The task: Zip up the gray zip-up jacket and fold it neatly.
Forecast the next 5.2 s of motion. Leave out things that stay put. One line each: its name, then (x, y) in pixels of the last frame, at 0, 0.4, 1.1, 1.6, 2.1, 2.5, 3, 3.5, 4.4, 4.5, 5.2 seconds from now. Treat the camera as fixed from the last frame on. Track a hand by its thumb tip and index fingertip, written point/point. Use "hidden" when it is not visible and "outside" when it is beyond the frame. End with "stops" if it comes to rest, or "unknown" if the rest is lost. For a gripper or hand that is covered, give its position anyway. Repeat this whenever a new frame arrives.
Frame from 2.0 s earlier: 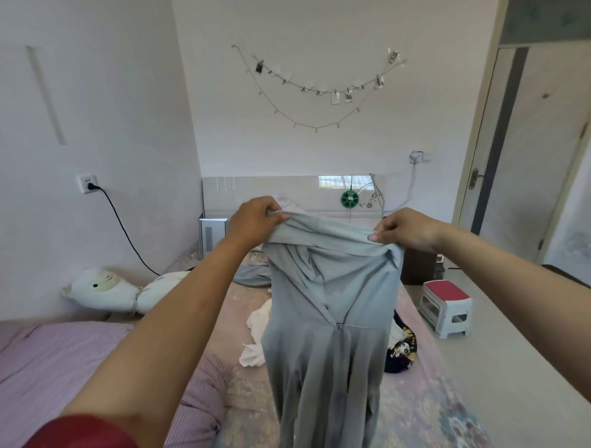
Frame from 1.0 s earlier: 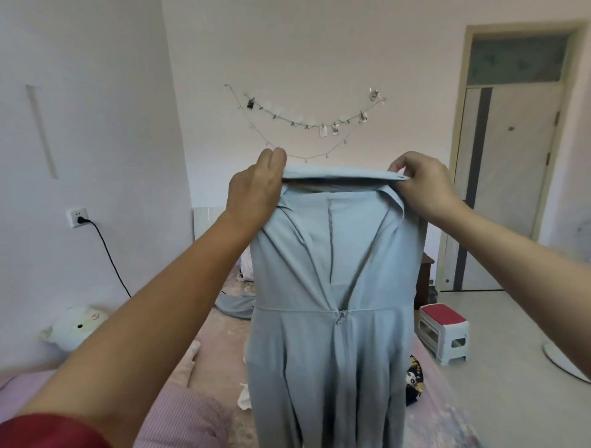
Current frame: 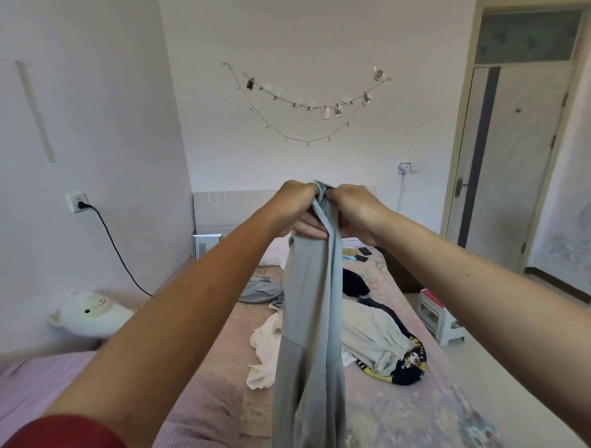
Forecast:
gray hooded zip-up jacket: (310, 346) (297, 347) (310, 329) (343, 343) (359, 376) (338, 399) (310, 416) (307, 429) outside outside (323, 442)
left hand: (312, 198)/(320, 207) (308, 191)/(314, 202) (313, 170)/(310, 180) (340, 292)/(318, 280) (339, 370)/(329, 382) (308, 391)/(303, 391) (271, 395)/(270, 402) (269, 415)/(259, 411) outside outside outside
right hand: (326, 200)/(321, 205) (305, 216)/(309, 203) (332, 183)/(324, 186) (360, 178)/(352, 176) (377, 255)/(368, 254) (345, 314)/(339, 312) (316, 346)/(312, 344) (294, 358)/(296, 358) outside outside outside

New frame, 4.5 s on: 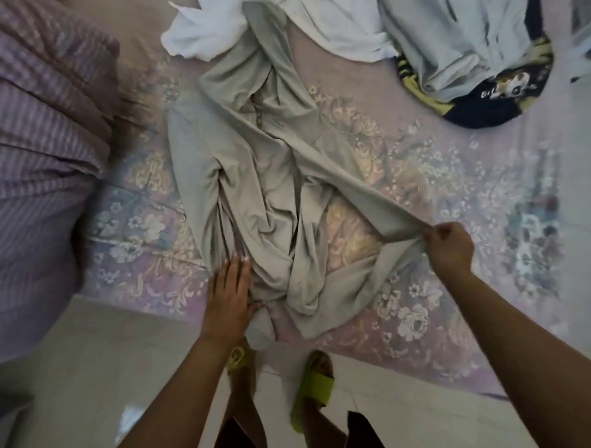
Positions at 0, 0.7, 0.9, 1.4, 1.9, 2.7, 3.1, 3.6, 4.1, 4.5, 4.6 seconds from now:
gray hooded zip-up jacket: (272, 185) (275, 182) (275, 183) (282, 200) (276, 210) (277, 201) (280, 201) (280, 201) (307, 198) (347, 201) (351, 197)
left hand: (254, 314)/(242, 270) (262, 292)/(265, 279) (212, 272)/(214, 263) (232, 309)/(232, 291) (171, 347)/(165, 322) (303, 302)/(311, 267) (339, 295)/(340, 259) (361, 262)/(364, 280) (467, 287)/(468, 282) outside outside
right hand: (431, 232)/(434, 234) (316, 296)/(320, 285) (376, 270)/(374, 268) (380, 318)/(380, 293) (406, 321)/(400, 305) (409, 281)/(412, 282) (448, 267)/(448, 269) (416, 283)/(420, 275) (482, 280)/(487, 282) outside outside

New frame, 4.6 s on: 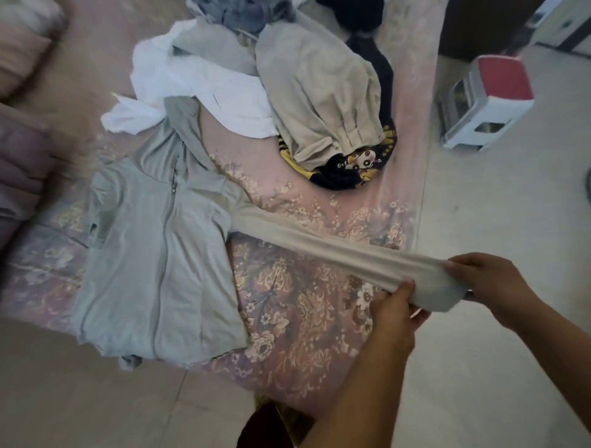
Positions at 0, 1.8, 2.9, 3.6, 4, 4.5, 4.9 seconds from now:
gray hooded zip-up jacket: (164, 242) (199, 265) (196, 261) (191, 265) (196, 266) (191, 267) (193, 260)
left hand: (413, 285)/(409, 280) (293, 320)/(276, 302) (272, 277)/(297, 286) (130, 277)/(122, 270) (128, 293)/(120, 288) (218, 225)/(216, 226) (261, 203)/(253, 207)
right hand: (444, 265)/(442, 267) (478, 232)/(471, 231) (285, 271)/(275, 273) (272, 268)/(273, 269) (261, 251)/(264, 259) (270, 240)/(274, 248) (264, 242)/(264, 249)

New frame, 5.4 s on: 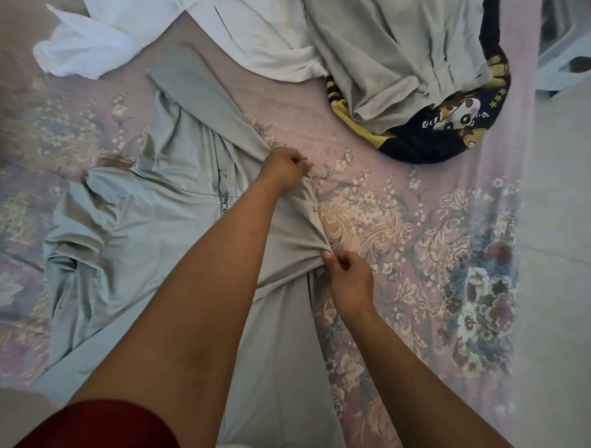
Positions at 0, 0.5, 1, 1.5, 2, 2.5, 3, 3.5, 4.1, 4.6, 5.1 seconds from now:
gray hooded zip-up jacket: (203, 277) (204, 281) (211, 287) (194, 291) (191, 300) (182, 304) (197, 289) (158, 306) (192, 294) (126, 333) outside
left hand: (305, 163)/(297, 175) (303, 181)/(289, 185) (106, 330)/(87, 317) (78, 401)/(49, 419) (56, 417)/(64, 419) (85, 380)/(100, 366) (78, 373)/(66, 370) outside (73, 352)/(85, 338) (22, 365)/outside unknown
right hand: (325, 250)/(327, 261) (307, 317)/(314, 317) (324, 359)/(333, 351) (235, 285)/(244, 284) (234, 351)/(256, 324) (185, 352)/(194, 348) (190, 369)/(190, 342) (153, 374)/(152, 341) (153, 330)/(152, 320) (82, 334)/(81, 341) unknown

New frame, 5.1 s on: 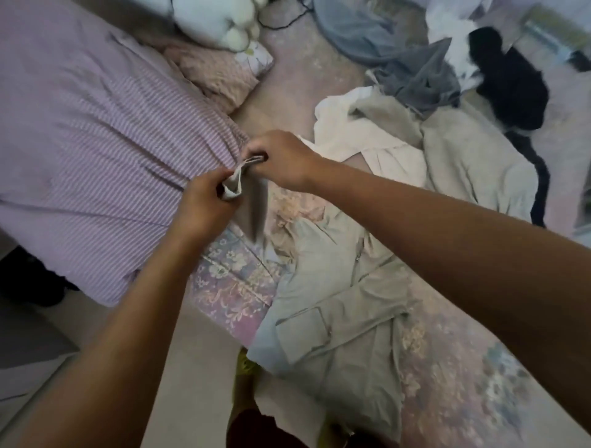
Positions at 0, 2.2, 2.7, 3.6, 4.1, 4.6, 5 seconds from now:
gray hooded zip-up jacket: (337, 309) hidden hidden (337, 283) (338, 299) (336, 307) (342, 300)

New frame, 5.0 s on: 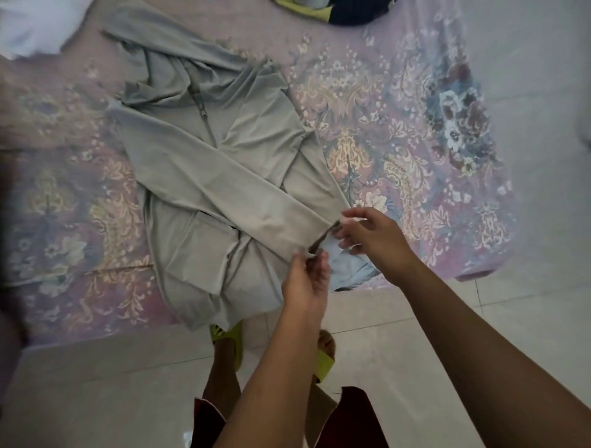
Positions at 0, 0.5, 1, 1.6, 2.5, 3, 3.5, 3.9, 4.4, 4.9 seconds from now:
gray hooded zip-up jacket: (231, 180) (228, 179) (232, 182) (227, 174) (218, 138) (216, 138) (213, 132) (177, 108) (218, 169) (225, 181)
left hand: (304, 254)/(319, 256) (305, 247)/(301, 260) (305, 267)/(306, 270) (230, 221)/(222, 193) (204, 145)/(194, 120) (204, 147)/(195, 119) (200, 142)/(190, 113) (196, 135)/(184, 110) (172, 137)/(196, 144) (185, 155)/(190, 168)
right hand: (346, 223)/(345, 220) (332, 226)/(336, 227) (328, 227)/(331, 227) (296, 219)/(300, 217) outside (115, 3)/outside outside (166, 21)/outside (231, 161)/(214, 148) (253, 185)/(241, 178)

